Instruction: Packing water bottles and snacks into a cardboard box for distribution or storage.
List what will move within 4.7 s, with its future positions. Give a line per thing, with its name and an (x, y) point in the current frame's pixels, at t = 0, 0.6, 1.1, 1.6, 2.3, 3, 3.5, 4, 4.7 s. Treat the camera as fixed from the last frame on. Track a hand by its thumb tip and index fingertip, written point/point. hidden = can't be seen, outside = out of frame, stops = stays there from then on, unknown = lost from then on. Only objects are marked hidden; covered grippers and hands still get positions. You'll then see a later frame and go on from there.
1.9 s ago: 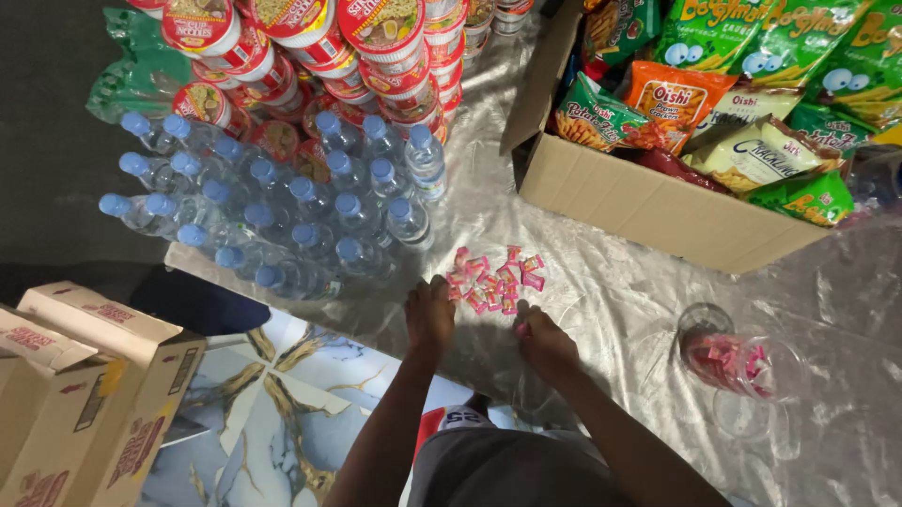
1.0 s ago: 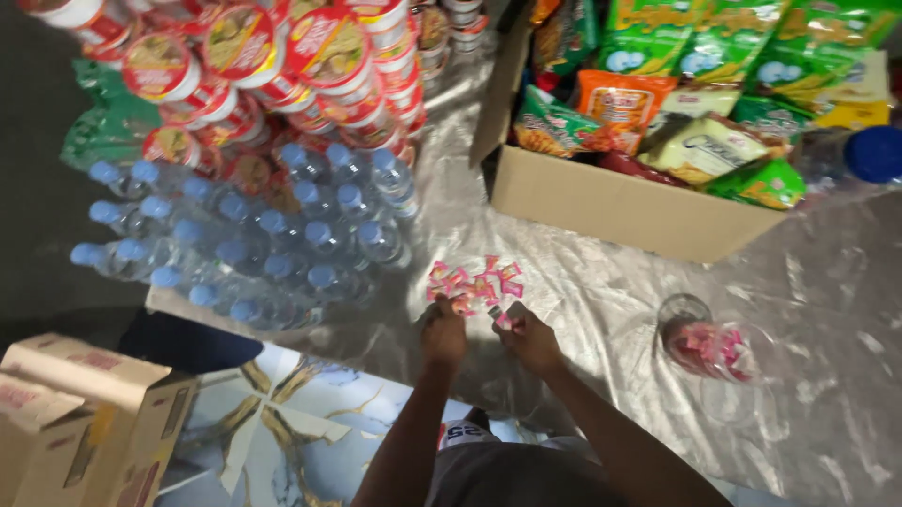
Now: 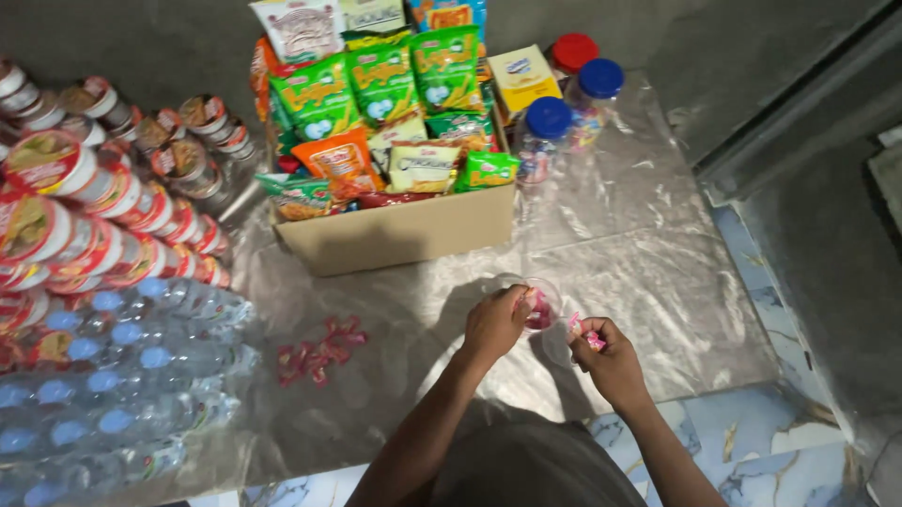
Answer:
handful of pink wrapped candies: (588, 335) (611, 328) (611, 329) (610, 328) (585, 308) (566, 291) hidden hidden hidden
left hand: (529, 303)/(527, 287) (528, 301)/(527, 284) (539, 300)/(540, 280) (539, 291)/(544, 269) (548, 291)/(545, 286) (548, 302)/(559, 287) (573, 315)/(563, 288) (539, 302)/(542, 294) (328, 355)/(310, 348)
right hand: (571, 335)/(577, 333) (595, 332)/(599, 329) (594, 332)/(599, 328) (594, 334)/(600, 330) (570, 313)/(570, 303) (555, 297)/(543, 279) (574, 270)/(560, 270) (573, 271)/(561, 269) (420, 332)/(414, 325)

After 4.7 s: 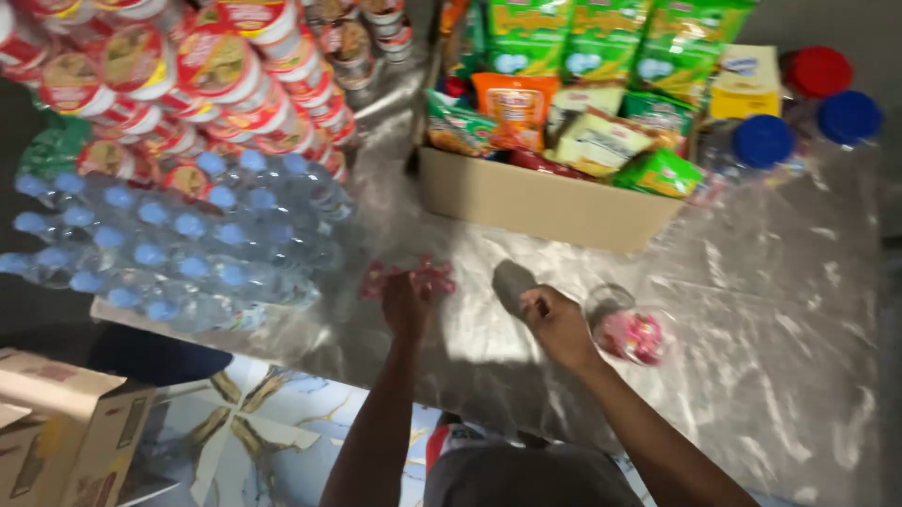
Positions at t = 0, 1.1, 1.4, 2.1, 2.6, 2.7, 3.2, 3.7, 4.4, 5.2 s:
small bunch of pink candies: (440, 277) (442, 267) (445, 269) (464, 280) (480, 289) (515, 293) (727, 359) (742, 367) (708, 341) (706, 332)
small bunch of pink candies: hidden (402, 289) (415, 286) (428, 292) (441, 298) (476, 297) (668, 329) (675, 323) hidden hidden
left hand: (426, 287)/(412, 274) (397, 304)/(391, 297) (415, 294)/(421, 300) (413, 312)/(410, 318) (443, 299)/(443, 288) (483, 299)/(482, 289) (667, 340)/(672, 326) (671, 331)/(676, 312) (714, 330)/(709, 323) (665, 318)/(666, 315)
right hand: (531, 303)/(527, 294) (438, 275)/(442, 254) (442, 274)/(447, 257) (434, 262)/(428, 248) (482, 290)/(487, 284) (514, 300)/(516, 287) (725, 361)/(729, 352) (743, 373)/(748, 363) (705, 350)/(712, 333) (706, 336)/(713, 322)

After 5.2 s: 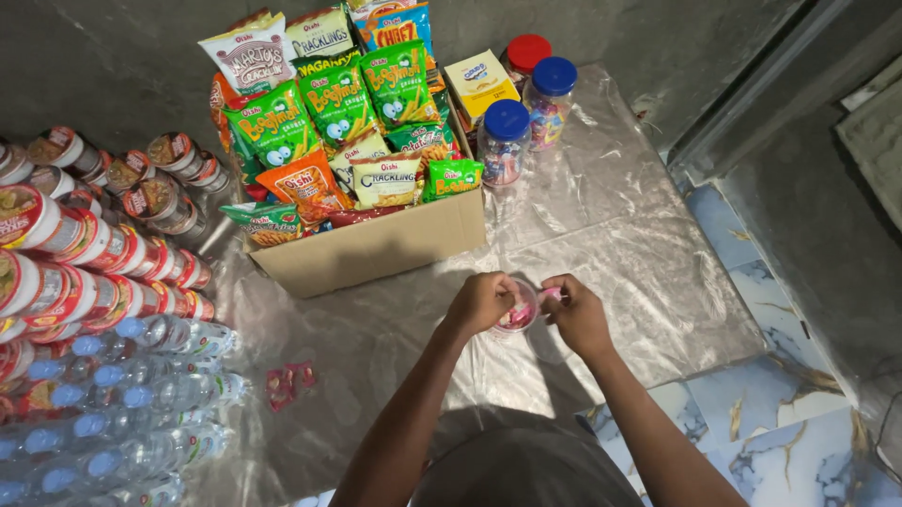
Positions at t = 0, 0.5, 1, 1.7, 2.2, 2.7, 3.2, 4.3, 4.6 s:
few pink wrapped candies: (279, 383) (279, 383) (279, 383) (279, 383) (279, 385) (296, 428) (365, 375) (514, 308) hidden
few pink wrapped candies: (304, 375) (304, 375) (304, 375) (304, 375) (311, 395) (356, 388) (408, 380) (562, 303) (545, 304)
left hand: (512, 298)/(514, 295) (521, 292)/(521, 286) (404, 324)/(395, 314) (295, 413)/(280, 410) (282, 394)/(268, 388) (292, 437)/(289, 439) (364, 386)/(356, 386) (515, 321)/(515, 297) (530, 302)/(532, 290)
right hand: (544, 298)/(544, 284) (534, 306)/(539, 269) (531, 297)/(529, 280) (327, 384)/(314, 370) (322, 396)/(305, 380) (299, 405)/(288, 395) (406, 387)/(410, 385) (557, 309)/(569, 307) (547, 316)/(556, 309)

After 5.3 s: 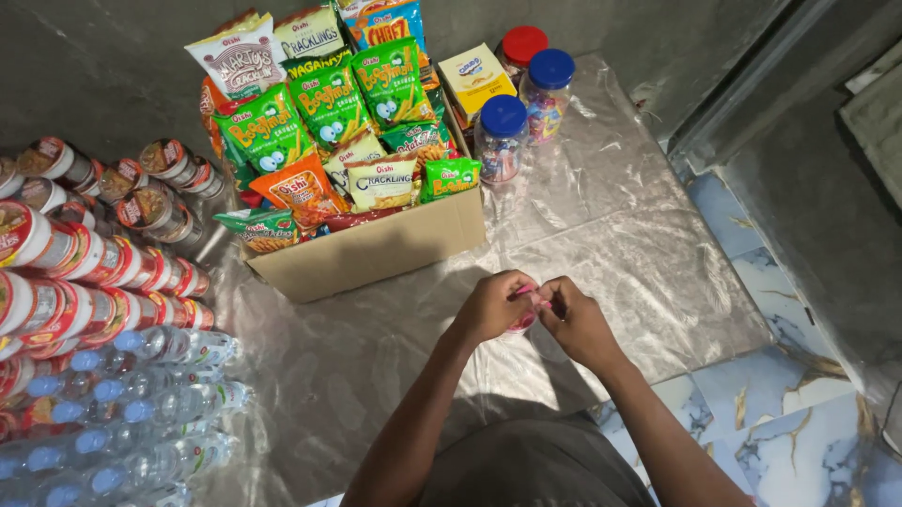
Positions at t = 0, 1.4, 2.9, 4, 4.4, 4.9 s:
clear plastic candy jar: (519, 308) (465, 308) (385, 324) (569, 192) (569, 72) (565, 47)
clear round jar lid: hidden (465, 304) (387, 316) (580, 172) (574, 55) (568, 32)
left hand: (535, 297)/(534, 287) (494, 344)/(447, 280) (346, 318)/(361, 292) (538, 238)/(527, 240) (542, 211)/(515, 209) (538, 161)/(504, 135)
right hand: (541, 308)/(545, 296) (466, 337)/(447, 283) (392, 321)/(380, 275) (571, 203)/(585, 164) (559, 97)/(578, 58) (567, 60)/(573, 39)

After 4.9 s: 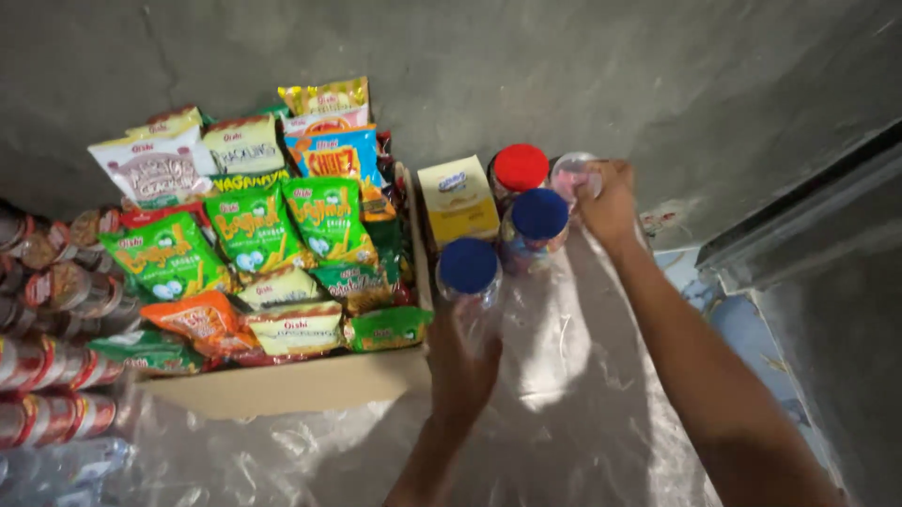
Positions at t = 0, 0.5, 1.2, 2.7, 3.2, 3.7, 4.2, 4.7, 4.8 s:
blue-lidded candy jar: (468, 279) (482, 270) (537, 227) hidden hidden hidden hidden hidden hidden
blue-lidded jar of colorful candy: (534, 230) (541, 230) (591, 229) hidden hidden hidden hidden hidden hidden
left hand: (496, 337)/(463, 299) (502, 284)/(471, 244) (545, 237)/(534, 197) outside outside unknown
right hand: (575, 194)/(585, 175) (538, 256)/(551, 216) (586, 246)/(609, 217) outside/(243, 506) outside outside outside outside outside

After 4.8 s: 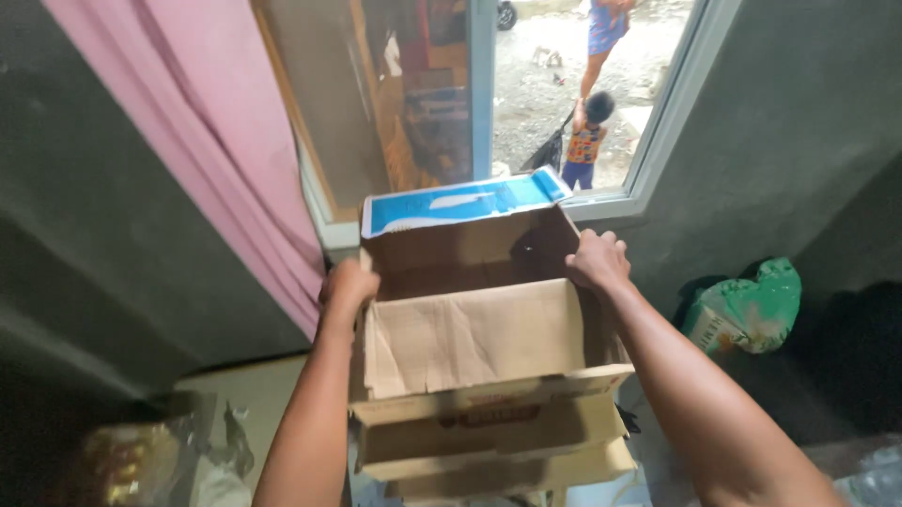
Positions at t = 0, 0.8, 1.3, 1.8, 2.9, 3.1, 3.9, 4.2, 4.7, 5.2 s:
empty cardboard box with blue print: (472, 282) (784, 347) hidden hidden hidden hidden hidden hidden hidden hidden
left hand: (368, 281)/(363, 277) (521, 277)/(499, 261) outside outside outside outside outside outside outside outside
right hand: (569, 258)/(583, 238) outside unknown

